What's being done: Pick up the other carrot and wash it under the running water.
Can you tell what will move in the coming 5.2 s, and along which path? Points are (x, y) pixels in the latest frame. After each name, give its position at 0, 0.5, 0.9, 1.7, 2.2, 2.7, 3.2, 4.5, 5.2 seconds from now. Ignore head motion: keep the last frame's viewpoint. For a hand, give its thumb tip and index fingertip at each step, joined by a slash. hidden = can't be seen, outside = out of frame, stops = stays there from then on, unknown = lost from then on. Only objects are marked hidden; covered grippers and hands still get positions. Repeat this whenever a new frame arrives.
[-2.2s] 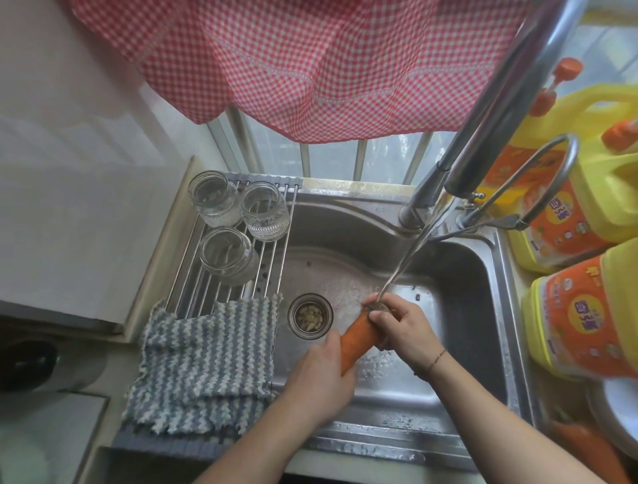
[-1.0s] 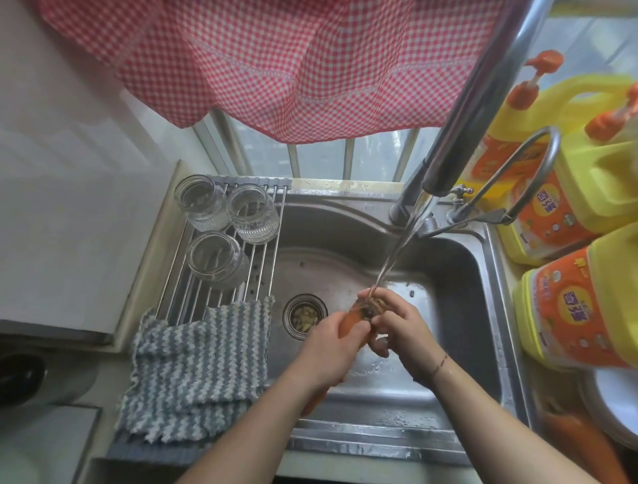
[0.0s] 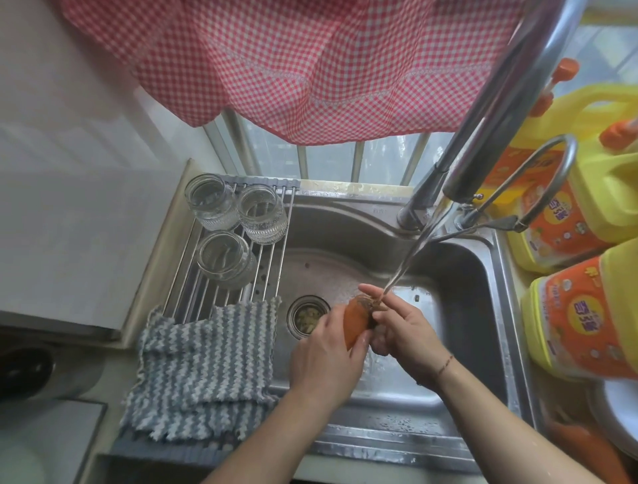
orange carrot: (354, 329) (358, 329) (355, 333) (364, 335) (391, 357) (396, 347) (396, 342) (391, 343) (399, 352)
left hand: (369, 326)/(349, 305) (376, 327)/(350, 317) (372, 330)/(350, 322) (356, 298)/(366, 301) (371, 283)/(376, 303) (390, 293)/(384, 292) (383, 289)/(382, 291) (384, 301)/(378, 292) (369, 316)/(378, 302)
right hand: (374, 315)/(358, 291) (367, 307)/(355, 298) (360, 305)/(350, 305) (350, 338)/(357, 305) (393, 385)/(401, 381) (406, 378)/(405, 366) (407, 375)/(410, 367) (405, 375)/(404, 365) (420, 389)/(421, 383)

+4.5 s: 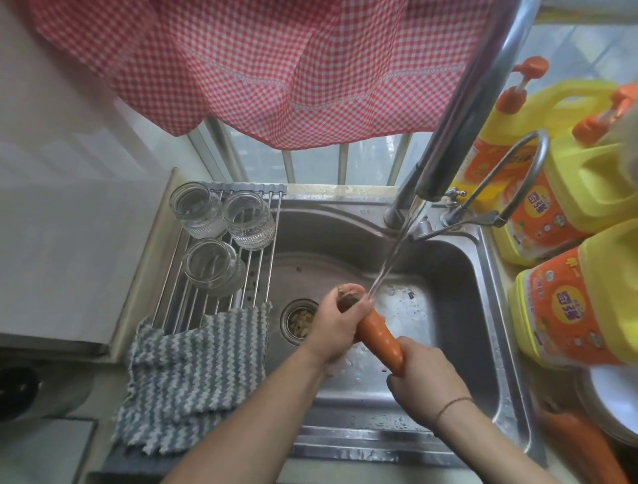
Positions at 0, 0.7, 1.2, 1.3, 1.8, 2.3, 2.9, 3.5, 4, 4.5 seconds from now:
orange carrot: (382, 342) (389, 351) (382, 349) (369, 354) (345, 361) (345, 358) (369, 343) (396, 325) (398, 316) (400, 318)
left hand: (373, 301)/(366, 292) (358, 316)/(367, 302) (355, 307)/(364, 298) (352, 303)/(368, 308) (368, 320)/(359, 286) (374, 315)/(369, 284) (384, 296)/(375, 269) (400, 260)/(384, 255) (373, 247)/(392, 255) (380, 261)/(395, 250)
right hand: (397, 373)/(395, 364) (411, 387)/(412, 380) (370, 376)/(390, 369) (351, 386)/(368, 375) (449, 212)/(440, 219) (451, 207)/(434, 227) (413, 280)/(407, 279) (379, 351)/(394, 300) (389, 342)/(406, 294) (397, 347)/(397, 292)

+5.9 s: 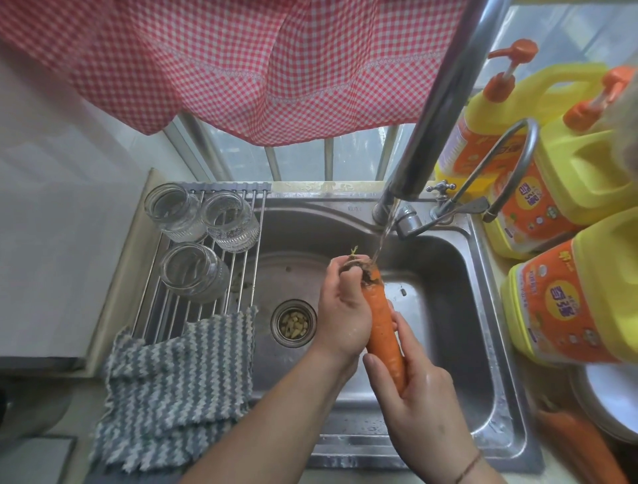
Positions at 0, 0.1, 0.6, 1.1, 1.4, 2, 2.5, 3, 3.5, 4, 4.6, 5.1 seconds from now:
orange carrot: (382, 331) (380, 333) (386, 332) (380, 332) (388, 334) (383, 334) (371, 355) (372, 358) (372, 360) (370, 360) (364, 357) (362, 355)
left hand: (359, 265)/(373, 264) (351, 260)/(372, 269) (373, 281)/(381, 262) (355, 261)/(379, 272) (378, 287)/(383, 267) (370, 266)/(376, 269) (346, 257)/(368, 257) (350, 255)/(376, 262) (350, 259)/(375, 268) (354, 262)/(377, 269) (346, 260)/(370, 274) (351, 257)/(375, 268)
right hand: (367, 370)/(383, 304) (366, 369)/(386, 304) (367, 359)/(392, 302) (367, 362)/(386, 304) (372, 364)/(396, 310) (370, 358)/(384, 307) (378, 294)/(359, 261) (370, 286)/(356, 267) (366, 274)/(358, 265) (366, 276)/(359, 269) (368, 288)/(353, 270) (372, 289)/(357, 264)

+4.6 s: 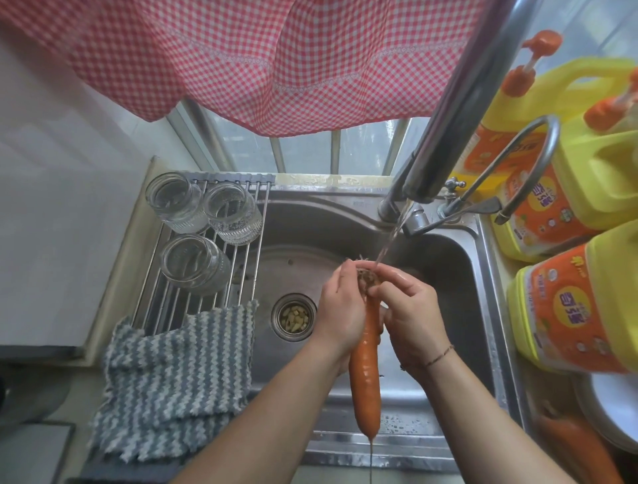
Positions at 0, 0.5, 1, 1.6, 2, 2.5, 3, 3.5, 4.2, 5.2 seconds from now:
orange carrot: (365, 357) (364, 356) (369, 355) (363, 347) (348, 320) (353, 289) stops
left hand: (350, 258)/(374, 273) (356, 255)/(380, 267) (357, 258)/(377, 264) (375, 263)/(374, 247) (387, 288)/(369, 249) (367, 285)/(352, 250) (370, 285)/(352, 250) (366, 297)/(352, 256) (373, 289)/(351, 253) (365, 291)/(345, 254)
right hand: (371, 287)/(357, 269) (376, 289)/(361, 262) (369, 280)/(359, 266) (381, 263)/(371, 258) (374, 273)/(376, 263) (365, 267)/(354, 268) (371, 273)/(360, 268) (357, 274)/(352, 277) (368, 278)/(358, 266) (358, 279)/(351, 270)

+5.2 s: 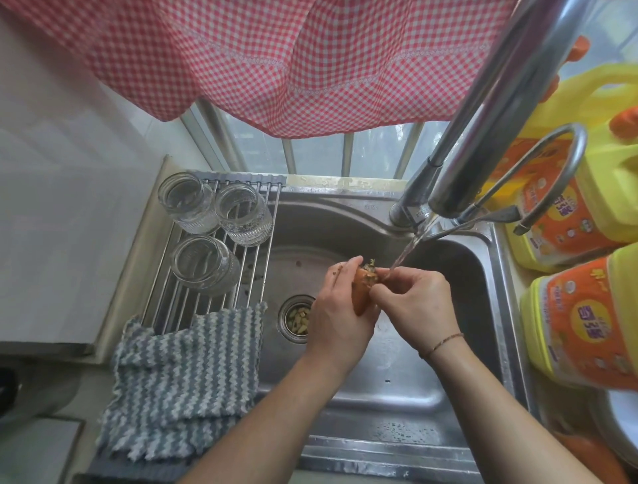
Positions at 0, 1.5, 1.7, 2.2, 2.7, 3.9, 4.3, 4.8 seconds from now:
orange carrot: (361, 296) (355, 314) (355, 332) (356, 326) (358, 327) (360, 337) stops
left hand: (375, 297)/(356, 258) (396, 300)/(362, 256) (386, 322)/(364, 260) (387, 310)/(356, 262) (384, 308)/(356, 257) (389, 306)/(358, 258) stops
right hand: (369, 285)/(363, 275) (375, 285)/(369, 276) (385, 284)/(377, 277) (372, 283)/(373, 276) (379, 284)/(375, 274) (375, 281)/(373, 268) stops

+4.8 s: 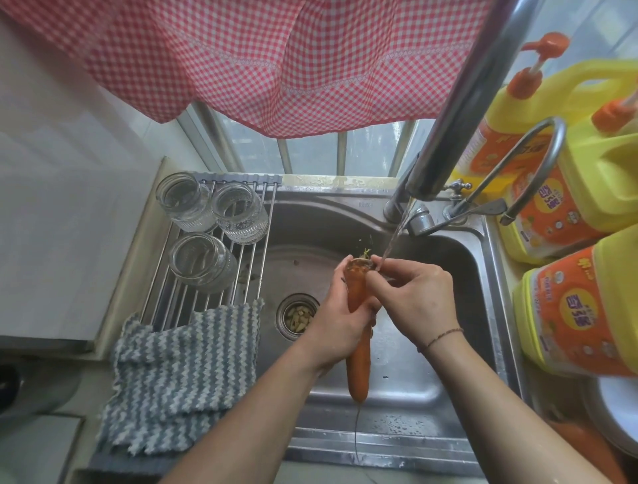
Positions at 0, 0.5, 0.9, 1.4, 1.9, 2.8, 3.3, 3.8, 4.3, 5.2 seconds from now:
orange carrot: (359, 329) (358, 332) (357, 333) (357, 332) (357, 336) (362, 336) (369, 334) (368, 337) (367, 335) (369, 342)
left hand: (381, 297)/(358, 256) (379, 321)/(370, 271) (379, 322)/(373, 277) (376, 320)/(372, 277) (378, 323)/(372, 281) (361, 265)/(381, 284) (353, 254)/(376, 268) (363, 257)/(374, 270) (363, 257)/(376, 276) (372, 271)/(385, 282)
right hand: (369, 270)/(366, 258) (373, 282)/(365, 259) (374, 281)/(366, 262) (369, 278)/(361, 262) (366, 276)/(360, 264) (399, 287)/(385, 284) (370, 270)/(375, 269) (371, 273)/(376, 276) (369, 269)/(377, 278) (378, 256)/(397, 282)

